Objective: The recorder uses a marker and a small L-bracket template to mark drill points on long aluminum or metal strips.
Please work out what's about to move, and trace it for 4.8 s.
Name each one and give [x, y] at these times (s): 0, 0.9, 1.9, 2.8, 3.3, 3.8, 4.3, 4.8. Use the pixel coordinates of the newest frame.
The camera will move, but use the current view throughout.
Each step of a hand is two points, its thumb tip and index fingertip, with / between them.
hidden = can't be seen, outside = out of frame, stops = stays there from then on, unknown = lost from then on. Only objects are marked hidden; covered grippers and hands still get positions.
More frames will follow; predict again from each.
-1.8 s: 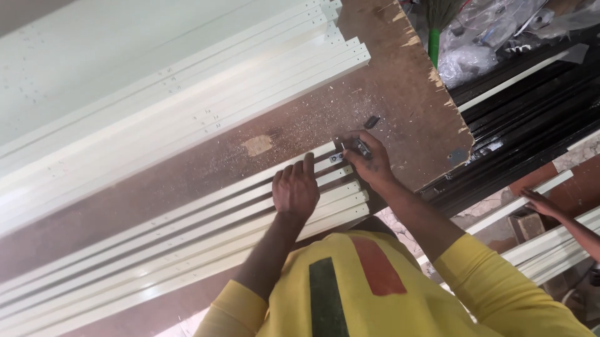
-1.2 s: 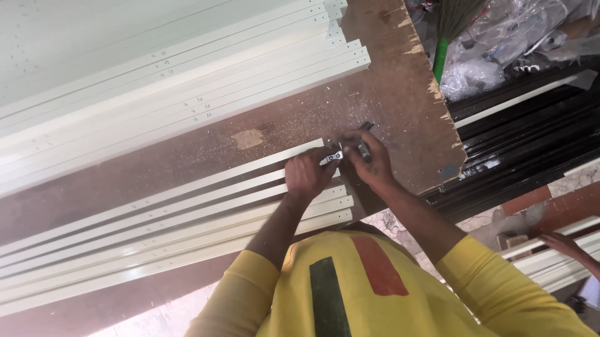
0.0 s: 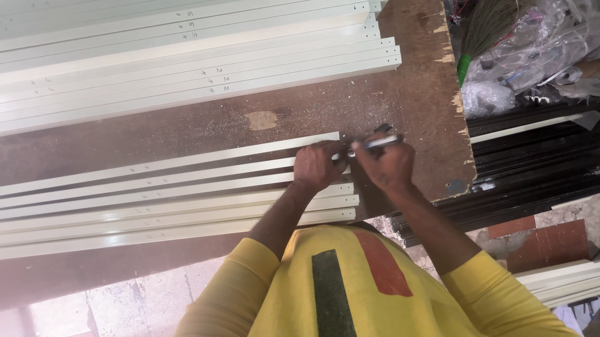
black marker pen: [377, 143] [354, 148] [359, 136] [371, 141] [371, 140] [359, 141] [377, 127] [370, 127]
small metal L-bracket template: [341, 155] [334, 141] [327, 144] [354, 141] [340, 142] [339, 141] [341, 141] [352, 114]
long cream metal strip: [169, 164] [163, 166] [162, 169] [178, 158] [176, 157] [171, 155] [168, 157] [183, 147]
left hand: [344, 159]/[346, 148] [334, 147]/[333, 135] [333, 150]/[335, 141] [309, 150]/[316, 140] [344, 149]/[348, 124] [347, 152]/[347, 133] [347, 154]/[348, 134] [330, 152]/[331, 141]
right hand: [353, 153]/[362, 148] [346, 149]/[346, 133] [341, 144]/[347, 134] [362, 146]/[364, 133] [354, 145]/[354, 130] [349, 141]/[353, 132] [353, 131]/[359, 126] [358, 132]/[366, 117]

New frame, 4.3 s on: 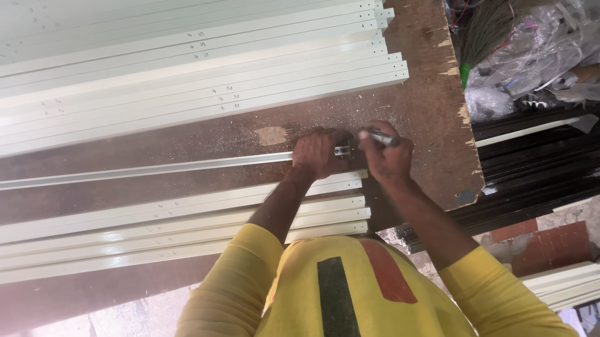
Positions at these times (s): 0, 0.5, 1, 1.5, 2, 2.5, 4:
black marker pen: [379, 138] [372, 137] [396, 127] [390, 162] [377, 163] [389, 160] [403, 171]
small metal L-bracket template: [342, 151] [353, 124] [379, 124] [375, 157] [351, 162] [356, 161] [383, 167]
long cream metal strip: [172, 168] [189, 157] stops
long cream metal strip: [180, 198] [180, 198] [185, 184] [192, 186] [196, 180] [195, 179] [190, 168]
long cream metal strip: [181, 207] [181, 207] [181, 207] [181, 207] [181, 207] [181, 207] [187, 195]
left hand: [349, 163]/[350, 143] [331, 161]/[333, 151] [330, 155]/[323, 153] [328, 178]/[325, 162] [355, 175]/[353, 145] [361, 174]/[362, 148] [343, 190]/[327, 159]
right hand: [355, 141]/[361, 136] [360, 142]/[368, 127] [383, 127]/[390, 119] [382, 164]/[387, 152] [372, 175]/[368, 156] [375, 158]/[376, 154] [390, 169]/[398, 161]

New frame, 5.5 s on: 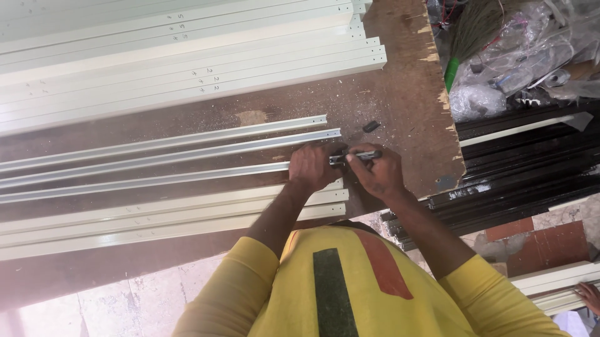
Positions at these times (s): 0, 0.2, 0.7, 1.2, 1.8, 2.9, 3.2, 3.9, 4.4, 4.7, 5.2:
black marker pen: [362, 155] [352, 162] [380, 146] [396, 150] [380, 161] [350, 162] [354, 165] [342, 165] [363, 156] [352, 159] [368, 156]
small metal L-bracket template: [337, 160] [336, 161] [339, 160] [377, 146] [362, 160] [336, 159] [328, 161] [327, 165] [331, 162] stops
long cream metal strip: [172, 178] [170, 177] [171, 179] [164, 163] stops
long cream metal strip: [172, 204] [172, 204] [172, 204] [172, 204] [169, 195] [166, 184] [164, 187] stops
left hand: [344, 168]/[342, 148] [342, 166]/[344, 147] [347, 169]/[346, 149] [316, 165]/[318, 153] [306, 189]/[311, 163] [308, 169]/[312, 154] [338, 173]/[335, 144] [335, 173]/[334, 152] [341, 175]/[334, 148] [333, 175]/[335, 151] [334, 174]/[335, 145]
right hand: [351, 156]/[353, 150] [345, 163]/[346, 154] [353, 149]/[361, 146] [382, 153]/[391, 139] [369, 168]/[373, 154] [345, 172]/[342, 156] [348, 172]/[342, 158] [335, 166]/[339, 156] [349, 163]/[348, 152] [339, 166]/[339, 155] [358, 147]/[359, 135]

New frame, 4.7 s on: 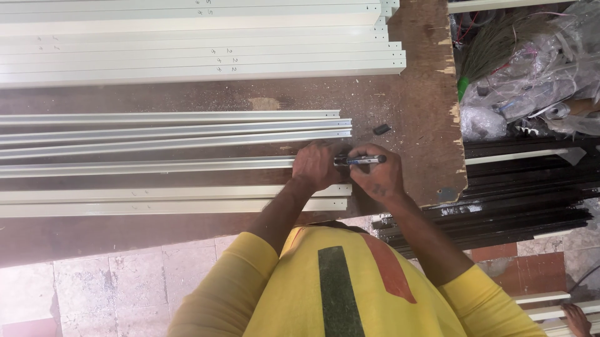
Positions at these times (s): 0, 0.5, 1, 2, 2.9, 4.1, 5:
black marker pen: [364, 160] [379, 159] [404, 159] [369, 174] [366, 177] [358, 174] [388, 178]
small metal L-bracket template: [340, 161] [342, 160] [384, 156] [354, 172] [337, 175] [339, 176] [369, 177]
long cream metal strip: [173, 166] [172, 166] [178, 153] stops
long cream metal strip: [175, 194] [175, 194] [175, 194] [184, 175] [179, 176] [175, 177] [180, 169]
left hand: [341, 174]/[346, 151] [342, 173]/[347, 145] [326, 192]/[317, 180] [319, 178]/[329, 171] [339, 191]/[345, 162] [338, 185]/[345, 163] [331, 218]/[327, 181]
right hand: [350, 165]/[351, 154] [371, 149]/[373, 137] [388, 163]/[395, 152] [360, 185]/[362, 170] [353, 174]/[356, 167] [346, 181]/[350, 166] [374, 182]/[382, 173]

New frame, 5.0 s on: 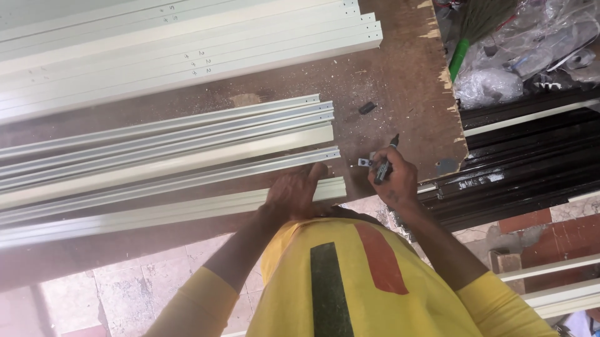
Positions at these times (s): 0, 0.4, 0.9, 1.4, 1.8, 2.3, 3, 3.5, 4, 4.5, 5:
black marker pen: [385, 162] [370, 172] [355, 174] [355, 177] [342, 179] [349, 181] [398, 167] [396, 166] [394, 163] [385, 132] [365, 138]
small metal L-bracket template: [366, 163] [352, 176] [332, 178] [328, 179] [327, 180] [330, 176] [378, 163] [377, 163] [374, 159] [370, 159] hidden
black marker cap: [367, 108] [367, 108] [367, 108] [367, 108] [367, 108] [367, 108] [367, 108] [367, 108] [367, 108] [367, 108] [343, 136]
long cream metal strip: [167, 164] [167, 164] [167, 164] [167, 164] [167, 164] [167, 164] [162, 166] [165, 202] [167, 205] [161, 206] [161, 206]
long cream metal strip: [172, 211] [173, 201] [171, 201] [164, 201] [163, 200] [163, 199] [158, 196] stops
left hand: [328, 209]/[321, 173] [313, 188]/[317, 172] [341, 190]/[337, 161] [343, 192]/[336, 167] [336, 187]/[338, 164] [331, 184]/[334, 161] [315, 175]/[312, 149] [319, 185]/[317, 144] [322, 184]/[319, 143] [315, 185]/[307, 143] [339, 144]/[327, 123]
right hand: [371, 168]/[378, 158] [359, 182]/[361, 170] [340, 196]/[341, 172] [343, 177]/[344, 169] [336, 185]/[334, 174] [340, 183]/[341, 168] [384, 172]/[392, 159] [382, 170]/[389, 157] [381, 167]/[388, 154] [377, 133]/[379, 118] [344, 140]/[354, 122]

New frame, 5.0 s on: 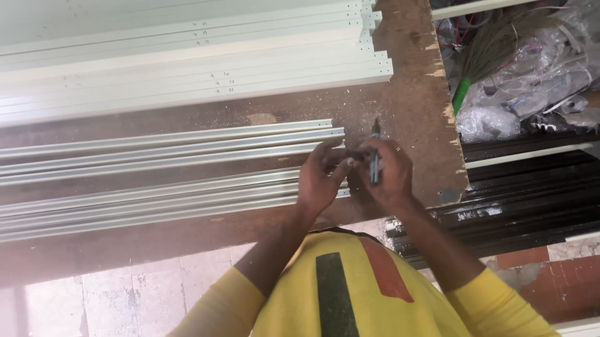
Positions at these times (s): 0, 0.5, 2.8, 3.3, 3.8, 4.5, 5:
black marker pen: [375, 157] [383, 176] hidden hidden hidden [398, 115] [398, 115]
long cream metal strip: [166, 138] [166, 138] [166, 138] [166, 138] [166, 138] [171, 146] [233, 138]
long cream metal strip: [172, 151] [172, 151] [172, 151] [172, 151] [172, 151] [182, 153] [241, 145]
long cream metal strip: [172, 164] [172, 164] [172, 164] [172, 164] [172, 164] [187, 161] [245, 152]
long cream metal strip: [174, 213] [174, 213] outside outside outside hidden hidden
long cream metal strip: [171, 191] [171, 191] outside outside outside hidden hidden
long cream metal strip: [172, 202] [172, 202] outside outside outside hidden hidden
left hand: [350, 162]/[339, 142] [337, 152]/[341, 152] outside outside outside [12, 203]/[6, 165] unknown
right hand: [355, 159]/[366, 143] [369, 170]/[371, 160] unknown

